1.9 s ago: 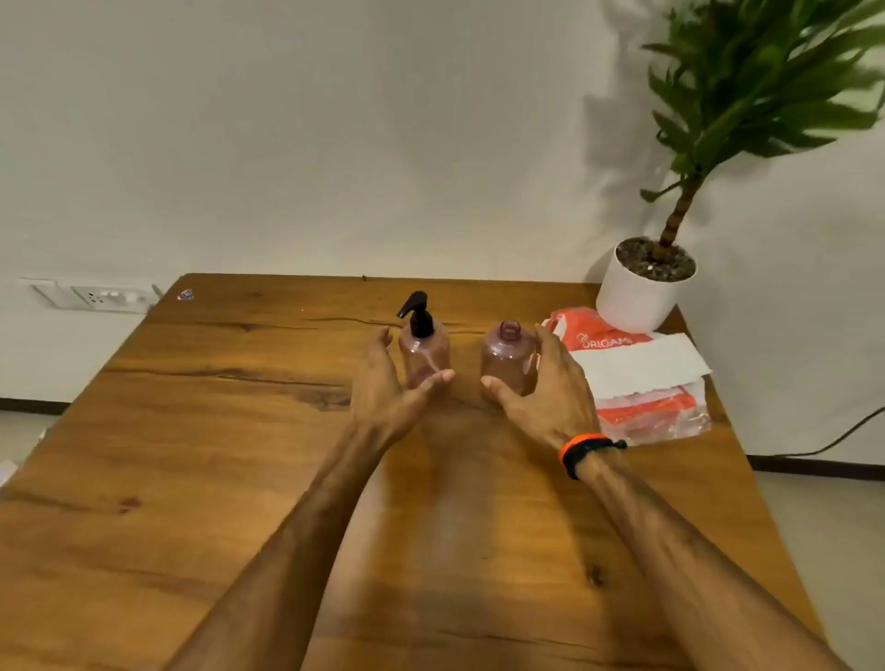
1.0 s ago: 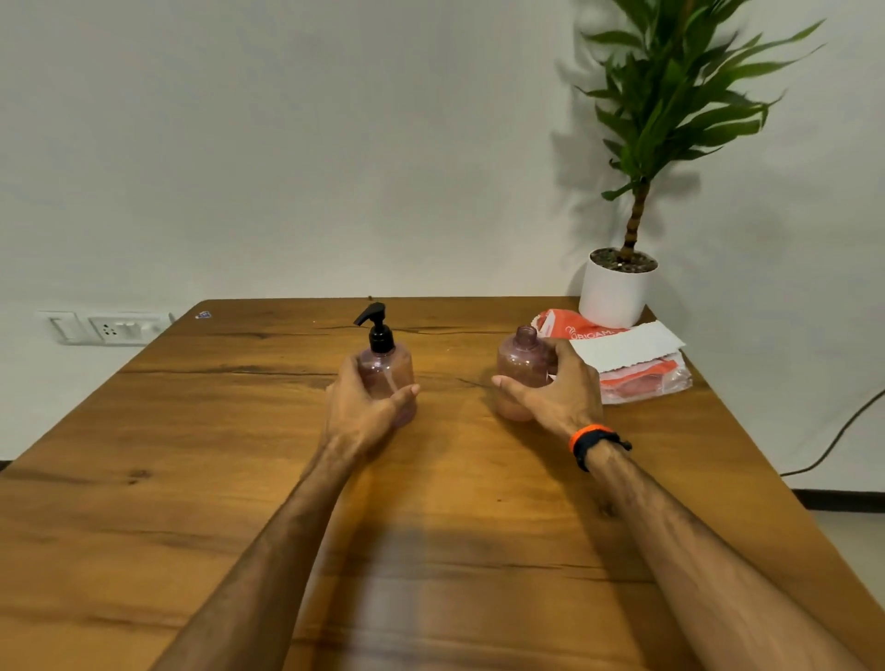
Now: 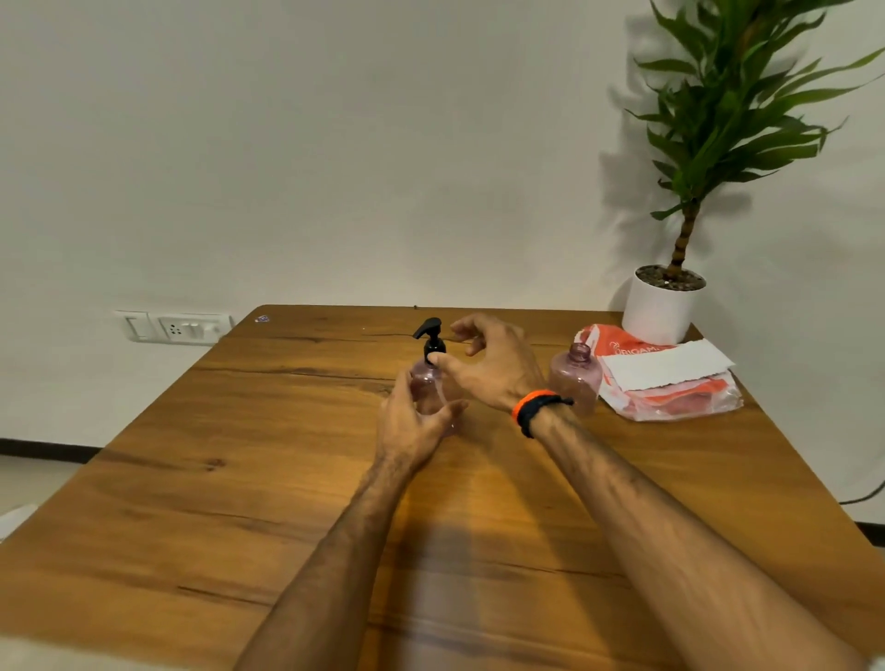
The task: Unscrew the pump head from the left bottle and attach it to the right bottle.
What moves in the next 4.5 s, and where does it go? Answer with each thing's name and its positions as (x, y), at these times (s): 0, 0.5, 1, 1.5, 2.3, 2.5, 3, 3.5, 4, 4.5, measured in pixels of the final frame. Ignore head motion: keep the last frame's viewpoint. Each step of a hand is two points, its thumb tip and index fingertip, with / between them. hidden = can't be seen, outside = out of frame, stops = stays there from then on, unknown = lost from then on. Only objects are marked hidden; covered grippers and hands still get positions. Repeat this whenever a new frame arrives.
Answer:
right hand: (430, 353)/(450, 328) (406, 352)/(435, 347) (416, 359)/(421, 342) (421, 353)/(431, 334) stops

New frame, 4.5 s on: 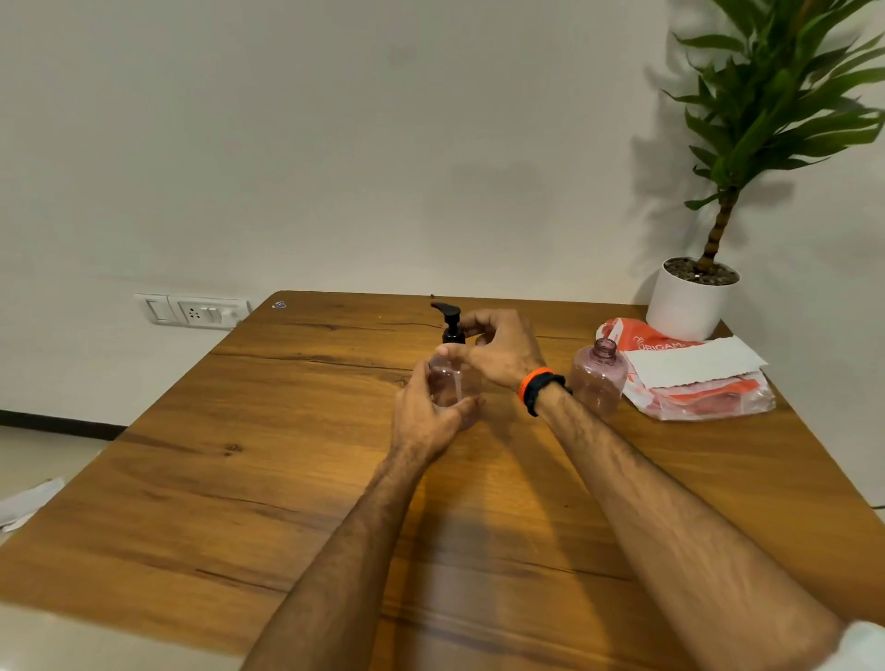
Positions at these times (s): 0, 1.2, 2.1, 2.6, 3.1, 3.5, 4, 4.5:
black pump head with tube: (452, 324) (495, 252) (674, 209) (616, 298) (608, 324) stops
left hand: (483, 397)/(448, 363) (487, 400)/(442, 355) (638, 387)/(571, 337) (639, 390)/(582, 347) (628, 387)/(587, 351) (623, 390)/(580, 346) stops
right hand: (436, 347)/(447, 328) (468, 278)/(480, 261) (644, 235)/(657, 217) (595, 324)/(606, 300) (585, 350)/(603, 332) (600, 348)/(604, 322) (596, 351)/(604, 323) (590, 353)/(599, 330)

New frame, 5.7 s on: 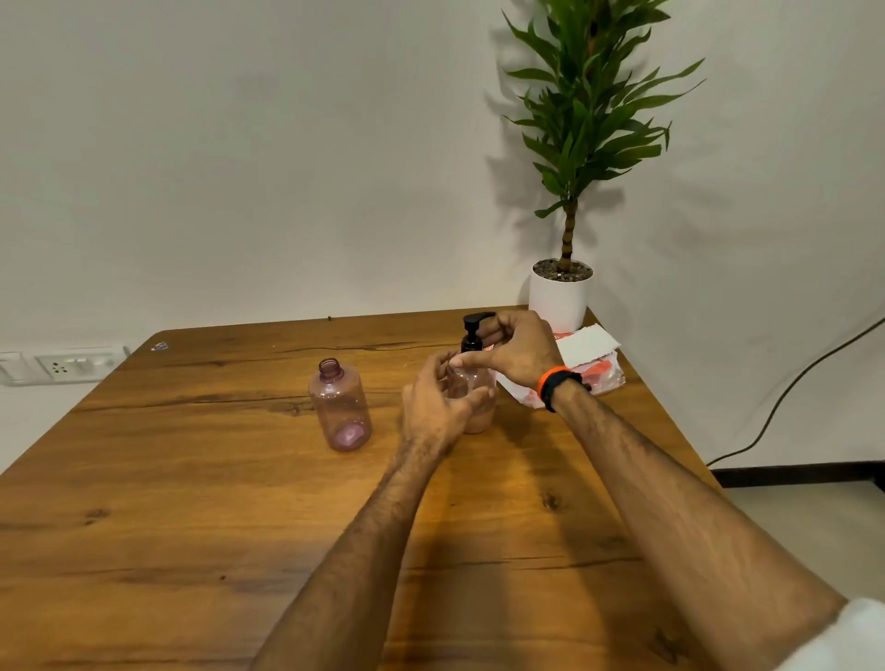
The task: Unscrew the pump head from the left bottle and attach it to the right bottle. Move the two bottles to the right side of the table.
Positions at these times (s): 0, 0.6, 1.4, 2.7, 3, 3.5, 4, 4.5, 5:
translucent purple bottle: (472, 392) (472, 393) (471, 393) (470, 391) (471, 390) (464, 368) (459, 357) stops
black pump head with tube: (473, 332) (472, 335) (470, 334) (468, 334) (468, 338) (462, 319) (456, 306) stops
left hand: (493, 387)/(454, 350) (491, 386)/(458, 356) (492, 387)/(450, 349) (497, 392)/(456, 354) (483, 408)/(429, 370) (479, 396)/(443, 359) (467, 386)/(427, 360) (318, 452)/(295, 434) (297, 487)/(280, 463)
right hand: (452, 360)/(473, 336) (447, 358)/(468, 338) (459, 363)/(461, 337) (457, 358)/(467, 333) (501, 369)/(504, 351) (485, 393)/(480, 363) (479, 375)/(476, 361) (360, 423)/(380, 391) (313, 418)/(356, 376)

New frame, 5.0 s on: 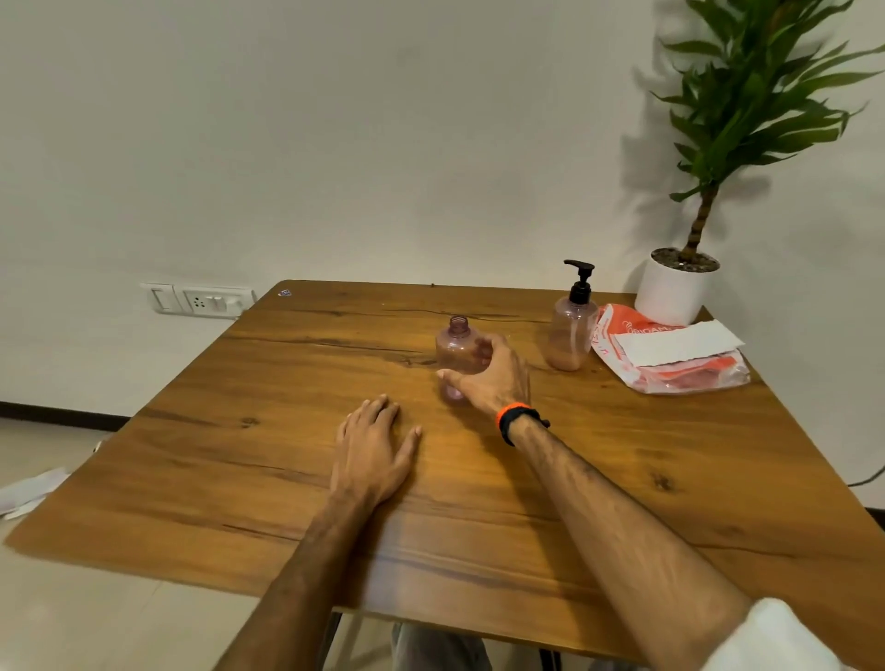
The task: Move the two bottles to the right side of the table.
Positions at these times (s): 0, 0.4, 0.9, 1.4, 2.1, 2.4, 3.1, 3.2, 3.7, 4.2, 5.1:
translucent purple bottle: (459, 360) (538, 356) (754, 383) (778, 398) stops
translucent purple bottle: (571, 335) (571, 335) (571, 335) (571, 335) (571, 335) (571, 335) (569, 333) (568, 339) (564, 402) (575, 409) (596, 427)
black pump head with tube: (581, 282) (581, 282) (581, 282) (581, 282) (581, 282) (581, 282) (581, 283) (579, 287) (576, 345) (580, 348) (571, 362)
left hand: (417, 428)/(398, 406) (483, 415)/(460, 391) (639, 444)/(610, 413) (637, 442)/(610, 412) (592, 423)/(565, 397) (509, 408)/(485, 386) (502, 407)/(481, 383) (503, 406)/(481, 382) (499, 410)/(478, 387) (453, 418)/(435, 393) (431, 423)/(412, 403)
right hand: (438, 369)/(475, 337) (515, 363)/(552, 334) (724, 386)/(776, 369) (746, 398)/(807, 383) (664, 344)/(692, 319) (578, 334)/(612, 289) (549, 324)/(583, 256) (550, 327)/(579, 260) (541, 394)/(577, 313) (549, 397)/(575, 313) (559, 413)/(552, 335)

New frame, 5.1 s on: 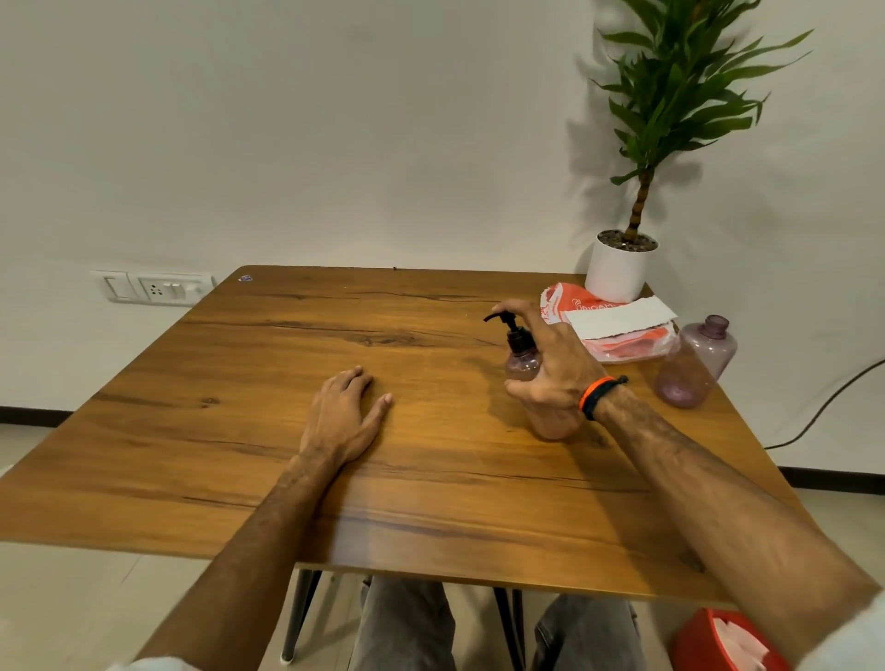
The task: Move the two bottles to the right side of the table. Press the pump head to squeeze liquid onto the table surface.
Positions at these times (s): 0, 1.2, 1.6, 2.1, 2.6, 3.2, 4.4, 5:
translucent purple bottle: (539, 392) (536, 407) (536, 393) (533, 380) (527, 369) (480, 302) stops
black pump head with tube: (513, 331) (503, 350) (529, 324) (541, 323) (531, 313) (481, 253) stops
left hand: (387, 395)/(370, 378) (387, 396)/(370, 380) (387, 395)/(371, 376) (385, 397)/(370, 379) (385, 397)/(369, 381) (385, 395)/(370, 374) (565, 322)/(561, 316) (588, 322)/(569, 305)
right hand: (502, 379)/(494, 305) (499, 400)/(478, 317) (501, 374)/(518, 288) (493, 370)/(550, 298) (499, 394)/(538, 352) (457, 322)/(495, 295) (582, 388)/(605, 410) (586, 382)/(603, 405)

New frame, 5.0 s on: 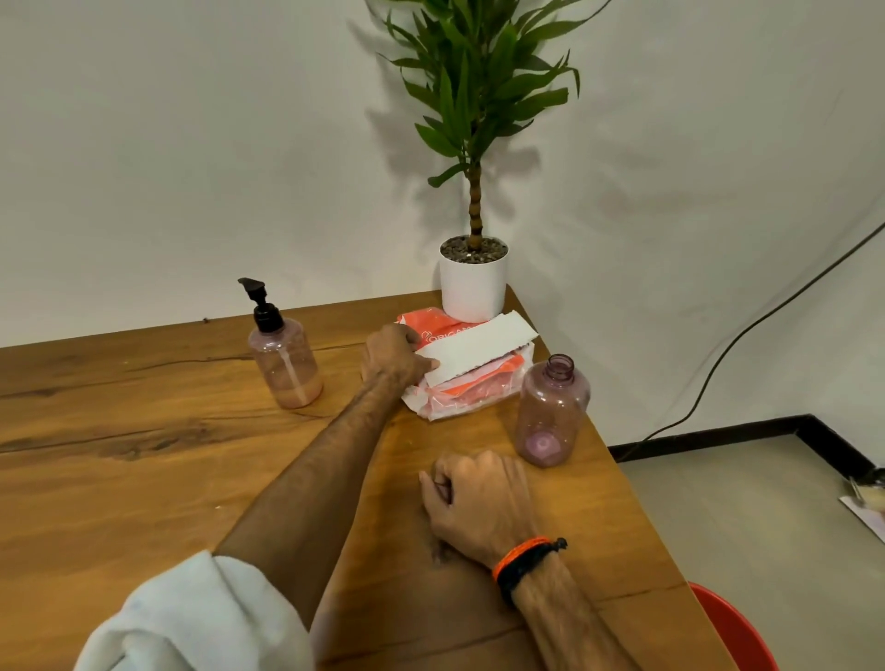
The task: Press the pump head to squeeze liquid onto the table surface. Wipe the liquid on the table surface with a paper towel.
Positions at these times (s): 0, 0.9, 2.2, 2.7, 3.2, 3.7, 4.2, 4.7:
white paper towel: (476, 346) (476, 342) (479, 349) (478, 349) (426, 340) (309, 426) (218, 511) (225, 488)
left hand: (440, 360)/(418, 339) (437, 362)/(420, 354) (443, 358)/(413, 351) (437, 349)/(418, 348) (393, 368)/(377, 364) (299, 458)/(279, 451) (204, 487)/(185, 467) (131, 499)/(114, 482)
right hand: (420, 468)/(450, 492) (416, 466)/(444, 492) (415, 465)/(446, 492) (414, 464)/(446, 491) (417, 471)/(451, 493) (337, 423)/(337, 432) (233, 500)/(245, 482) (234, 456)/(240, 447)

